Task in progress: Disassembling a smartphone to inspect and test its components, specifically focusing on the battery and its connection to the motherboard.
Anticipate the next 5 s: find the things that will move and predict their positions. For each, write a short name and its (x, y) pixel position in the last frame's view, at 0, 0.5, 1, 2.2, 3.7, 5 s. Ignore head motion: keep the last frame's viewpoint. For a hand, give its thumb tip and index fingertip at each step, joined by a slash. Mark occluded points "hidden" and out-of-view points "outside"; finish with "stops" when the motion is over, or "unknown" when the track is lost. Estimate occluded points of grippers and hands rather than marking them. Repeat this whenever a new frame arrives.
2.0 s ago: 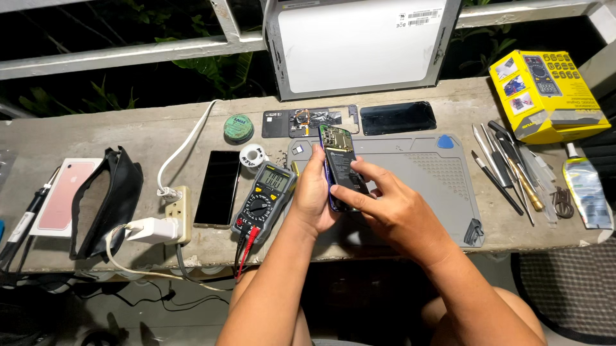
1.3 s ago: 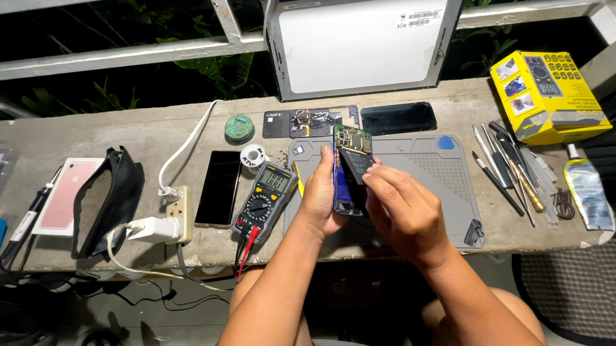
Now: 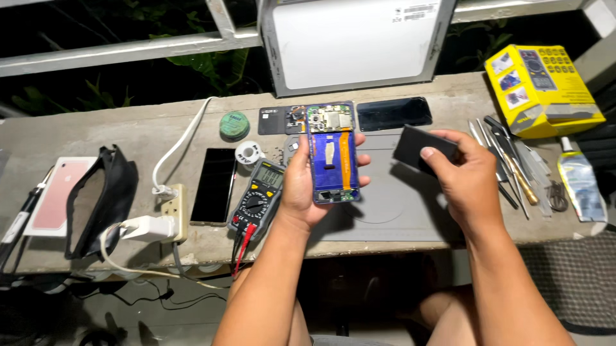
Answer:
opened blue smartphone chassis: (333, 154) (340, 159) (361, 196) (376, 204) stops
flat black phone battery: (424, 151) (407, 166) stops
metal tweezers: (490, 144) (490, 144) (490, 144) (490, 144) (490, 144) (402, 172)
left hand: (306, 131)/(350, 130) (315, 136)/(356, 140) (360, 199)/(368, 177) (368, 208)/(374, 186) (368, 194)/(373, 167) (357, 239)/(356, 187)
right hand: (426, 148)/(430, 129) (412, 169)/(421, 151) (417, 174)/(425, 159) (483, 174)/(482, 171) (510, 163)/(518, 171) (415, 186)/(403, 160)

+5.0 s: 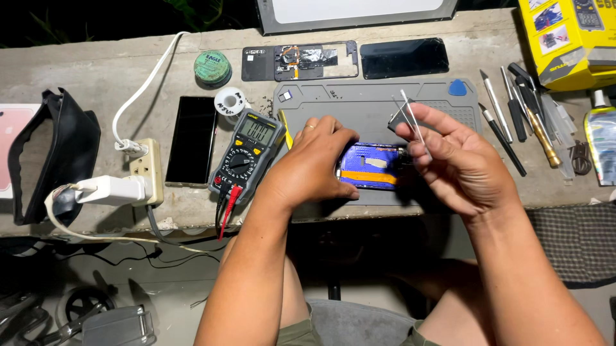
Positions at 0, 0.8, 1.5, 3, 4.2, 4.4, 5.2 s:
metal tweezers: (413, 125) (381, 147) stops
left hand: (355, 200)/(357, 143) (360, 199)/(356, 148) (360, 198)/(351, 151) (358, 197)/(352, 151) (358, 196)/(352, 152) (358, 196)/(353, 152) (367, 173)/(360, 145)
right hand: (428, 141)/(414, 110) (394, 155)/(384, 141) (397, 154)/(385, 151) (391, 149)/(380, 152) (387, 144)/(383, 150) stops

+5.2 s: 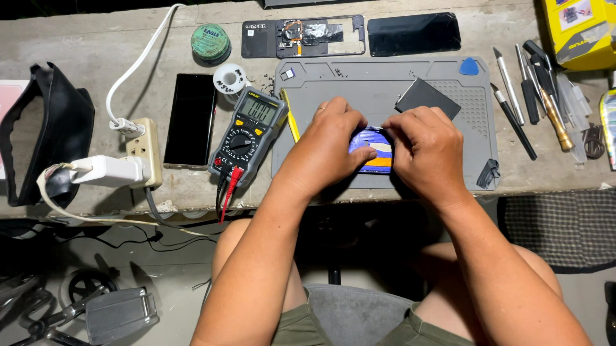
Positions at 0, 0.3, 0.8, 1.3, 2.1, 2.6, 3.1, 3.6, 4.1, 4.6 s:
left hand: (370, 155)/(362, 127) (369, 153)/(363, 128) (363, 130)/(369, 128) stops

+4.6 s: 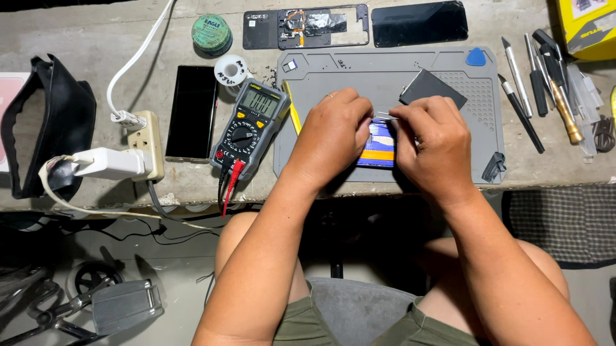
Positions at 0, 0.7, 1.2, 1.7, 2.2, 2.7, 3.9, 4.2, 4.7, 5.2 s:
metal tweezers: (388, 115) (383, 122) (382, 121) (380, 121) (381, 120) (384, 119) (391, 118) (388, 116) (389, 109) (382, 103)
left hand: (365, 120)/(366, 118) (364, 121)/(365, 120) (364, 121)/(364, 120) (361, 117)/(362, 117) (365, 124)/(370, 115) (361, 119)/(364, 120) (335, 71)/(337, 85) (333, 79)/(323, 89) (251, 66)/(244, 64) (242, 66)/(245, 42)
right hand: (401, 117)/(393, 116) (396, 123)/(391, 123) (394, 122)/(388, 123) (393, 121)/(387, 122) (393, 120)/(387, 121) (395, 117)/(392, 117) (395, 118)/(390, 114) (396, 116)/(392, 111) (392, 109)/(390, 104) (385, 105)/(384, 97)

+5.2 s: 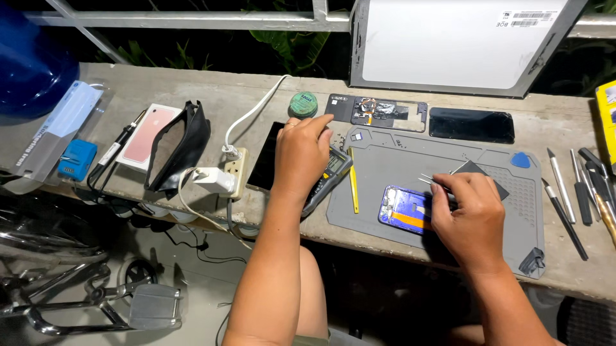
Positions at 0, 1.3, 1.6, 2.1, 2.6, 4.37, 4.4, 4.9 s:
metal tweezers: (433, 182) (396, 223) hidden hidden hidden hidden hidden hidden
grey digital multimeter with leads: (325, 176) (352, 213) (360, 221) (377, 217) (379, 211) (145, 207) (136, 208) (186, 181)
left hand: (326, 133)/(332, 117) (375, 229)/(352, 193) (371, 231)/(361, 194) (375, 240)/(372, 188) (381, 241)/(384, 197) (180, 222)/(165, 194) (170, 222)/(154, 198) (205, 202)/(177, 182)
right hand: (435, 183)/(435, 177) (385, 219)/(388, 200) (381, 222)/(385, 221) (386, 216)/(393, 224) (382, 218)/(392, 223) outside outside unknown

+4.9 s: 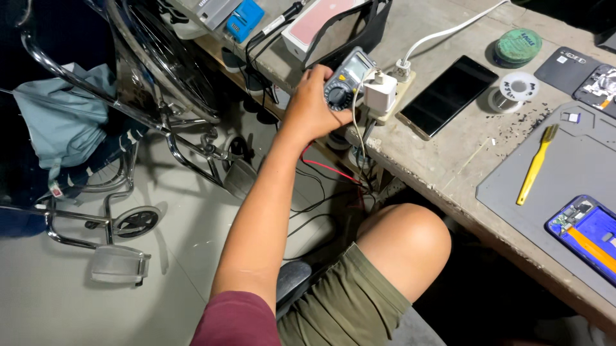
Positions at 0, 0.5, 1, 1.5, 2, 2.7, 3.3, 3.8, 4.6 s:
opened blue smartphone chassis: (597, 243) (597, 243) (597, 243) (608, 252) (609, 245) (598, 242) (592, 244) stops
grey digital multimeter with leads: (345, 85) (356, 74) (364, 74) stops
left hand: (347, 114)/(330, 82) (356, 99)/(341, 65) (389, 79)/(384, 69) (596, 247)/outside (566, 253)/outside (557, 238)/outside (557, 251)/outside (557, 260)/outside (558, 259)/outside

